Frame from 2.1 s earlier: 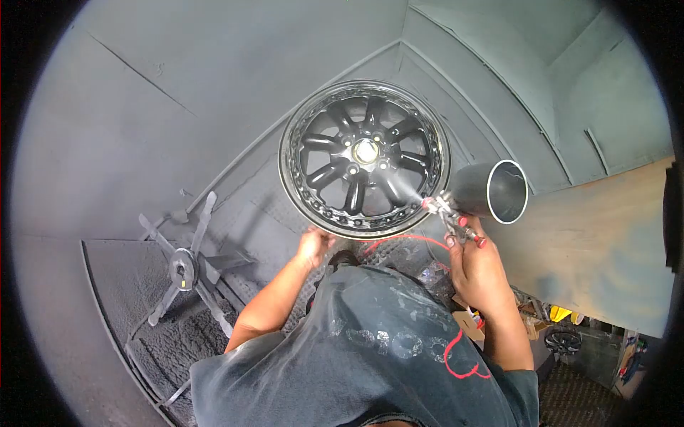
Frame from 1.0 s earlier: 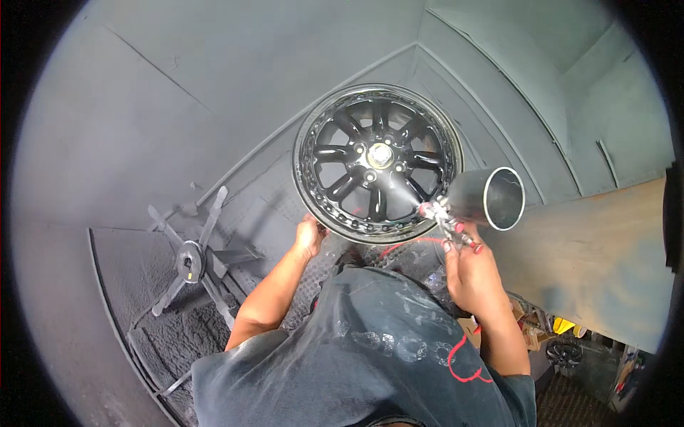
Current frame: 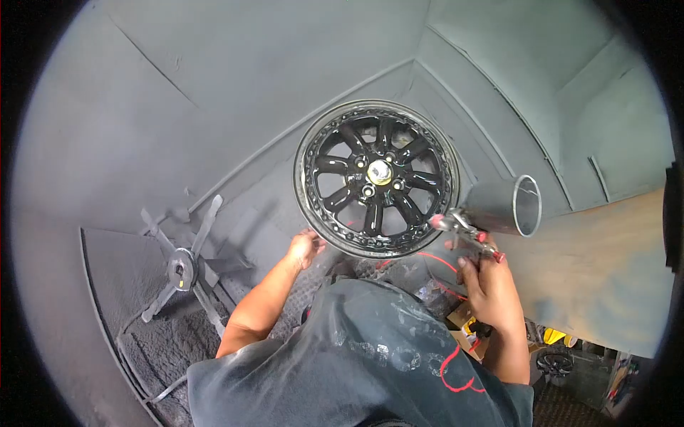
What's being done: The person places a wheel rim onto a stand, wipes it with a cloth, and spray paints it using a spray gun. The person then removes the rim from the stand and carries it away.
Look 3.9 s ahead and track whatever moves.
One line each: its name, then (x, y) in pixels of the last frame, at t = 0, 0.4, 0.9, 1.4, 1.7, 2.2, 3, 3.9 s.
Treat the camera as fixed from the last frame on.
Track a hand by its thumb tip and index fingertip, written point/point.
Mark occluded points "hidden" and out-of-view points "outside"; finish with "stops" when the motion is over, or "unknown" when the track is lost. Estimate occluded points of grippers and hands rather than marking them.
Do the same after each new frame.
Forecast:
spray gun with metal cup: (473, 220) (487, 197) (470, 201) (450, 201) (438, 167) (434, 150) (415, 216) (449, 221)
left hand: (316, 230)/(321, 228) (310, 203)/(314, 200) (358, 261)/(361, 264) (357, 255)/(362, 256) (350, 255)/(353, 252) (312, 224)/(317, 225) (345, 254)/(343, 253) (320, 233)/(323, 231)
right hand: (466, 264)/(460, 251) (476, 236)/(473, 216) (461, 246)/(458, 233) (447, 239)/(438, 225) (435, 204)/(430, 176) (434, 189)/(436, 188) (418, 258)/(413, 242) (448, 256)/(449, 243)

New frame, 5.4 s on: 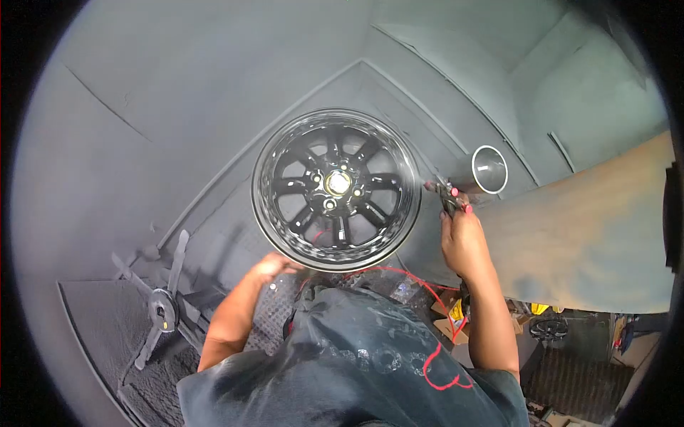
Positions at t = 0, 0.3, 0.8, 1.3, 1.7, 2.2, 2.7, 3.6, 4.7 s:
spray gun with metal cup: (457, 191) (453, 178) (420, 150) (387, 251) (449, 183) (406, 220) (455, 224) (486, 255) (484, 251)
left hand: (294, 253)/(300, 254) (254, 214)/(260, 214) (279, 242)/(286, 240) (325, 288)/(326, 286) (321, 285)/(321, 282) (282, 248)/(287, 246) (273, 224)/(277, 220) (289, 255)/(293, 252) (309, 271)/(308, 261)
right hand: (446, 214)/(449, 203) (441, 202)/(444, 194) (412, 179)/(411, 172) (391, 285)/(387, 270) (440, 214)/(443, 205) (403, 262)/(398, 259) (444, 264)/(439, 255) (476, 280)/(475, 271) (471, 280)/(468, 273)

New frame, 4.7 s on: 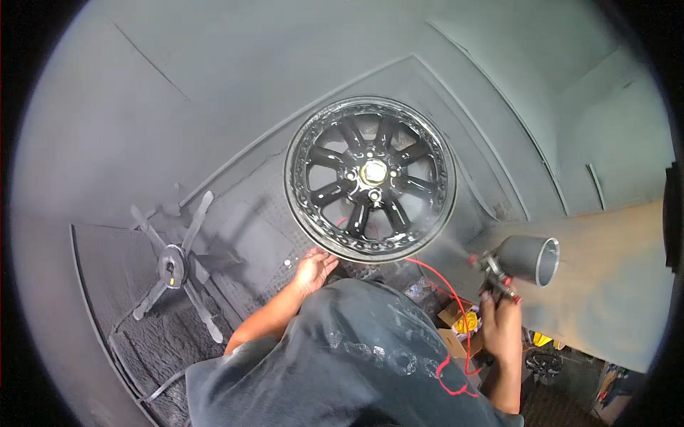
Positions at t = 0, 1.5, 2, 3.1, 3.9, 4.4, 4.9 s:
spray gun with metal cup: (504, 269) (534, 227) (498, 239) (478, 279) (200, 425) stops
left hand: (326, 255)/(328, 245) (366, 330)/(363, 319) (366, 364)/(361, 356) (375, 424)/(374, 421) outside outside/(404, 426) outside
right hand: (486, 296)/(485, 288) (519, 261)/(515, 258) (497, 284)/(493, 282) (453, 336)/(459, 329) outside outside (341, 406)/(337, 395)

